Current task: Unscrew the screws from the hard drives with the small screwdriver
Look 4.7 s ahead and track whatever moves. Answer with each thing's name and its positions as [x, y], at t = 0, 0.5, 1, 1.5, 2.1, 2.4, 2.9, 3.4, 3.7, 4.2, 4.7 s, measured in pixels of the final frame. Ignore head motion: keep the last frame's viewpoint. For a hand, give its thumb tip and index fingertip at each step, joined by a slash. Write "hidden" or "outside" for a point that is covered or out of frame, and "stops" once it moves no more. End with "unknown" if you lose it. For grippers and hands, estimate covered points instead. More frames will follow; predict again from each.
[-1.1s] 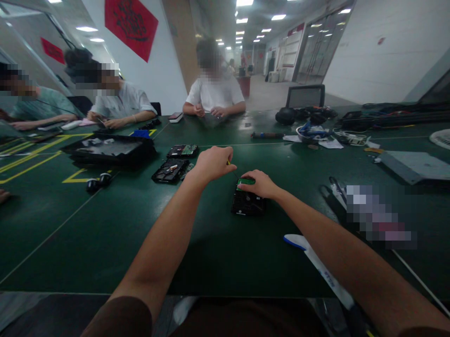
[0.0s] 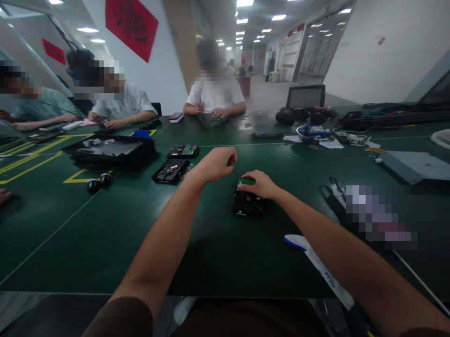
left hand: [230, 166]/[235, 163] [231, 165]/[234, 161] [229, 166]/[234, 161] [230, 166]/[236, 163] [233, 166]/[232, 163] [235, 167]/[235, 165] [236, 162]/[237, 154] [240, 153]/[240, 145] [242, 155]/[242, 148] stops

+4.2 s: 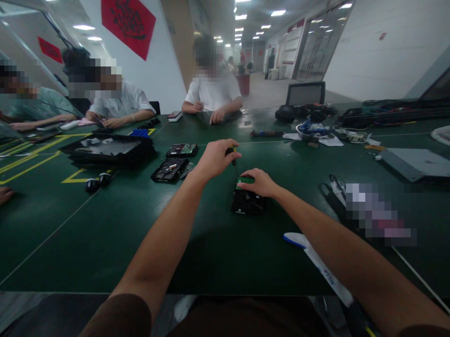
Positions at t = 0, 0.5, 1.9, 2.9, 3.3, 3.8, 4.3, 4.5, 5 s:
left hand: [240, 154]/[240, 147] [241, 155]/[243, 147] [245, 154]/[244, 142] [237, 145]/[243, 152] [237, 144]/[240, 153] [246, 146]/[240, 154] [240, 144]/[243, 154] stops

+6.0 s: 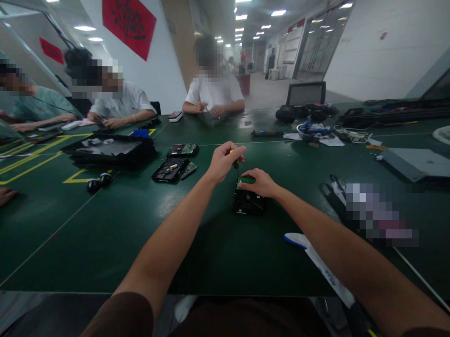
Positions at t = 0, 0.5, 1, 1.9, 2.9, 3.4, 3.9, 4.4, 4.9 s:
left hand: [244, 148]/[239, 155] [237, 139]/[245, 153] [247, 147]/[244, 152] [245, 143]/[245, 152] [242, 140]/[246, 154] [244, 147]/[240, 152] [246, 146]/[244, 148] [239, 143]/[245, 150] [248, 148]/[242, 150]

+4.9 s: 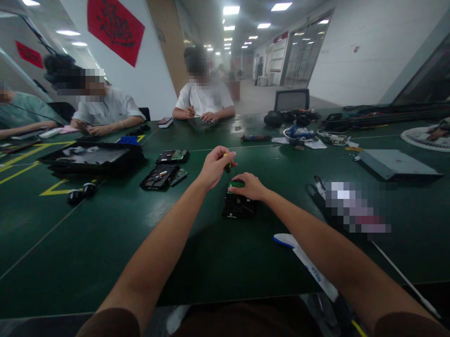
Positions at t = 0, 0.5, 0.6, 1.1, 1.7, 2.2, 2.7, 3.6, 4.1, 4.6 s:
left hand: [235, 153]/[230, 155] [230, 148]/[234, 154] [227, 148]/[234, 153] [230, 152]/[235, 155] [233, 150]/[230, 157] [234, 153]/[229, 156] [229, 150]/[234, 156] [229, 153]/[234, 154] [230, 152]/[232, 156] [235, 150]/[234, 157]

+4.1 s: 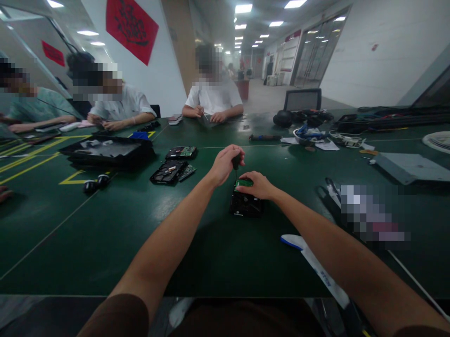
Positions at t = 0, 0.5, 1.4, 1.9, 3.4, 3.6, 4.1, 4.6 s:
left hand: [240, 150]/[242, 153] [245, 148]/[244, 154] [240, 143]/[238, 153] [232, 137]/[239, 153] [242, 146]/[234, 150] [241, 147]/[238, 150] [235, 141]/[238, 147] [242, 145]/[236, 151]

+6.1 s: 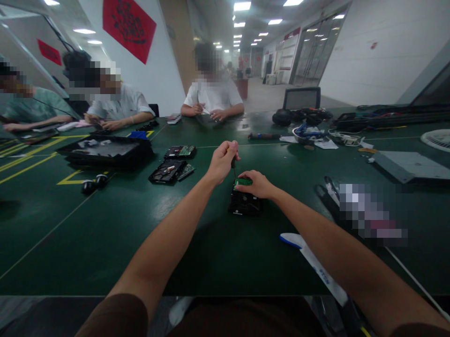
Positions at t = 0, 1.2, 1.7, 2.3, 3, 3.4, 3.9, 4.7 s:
left hand: [235, 140]/[236, 151] [234, 148]/[237, 148] [240, 155]/[238, 144] [237, 154]/[241, 143] stops

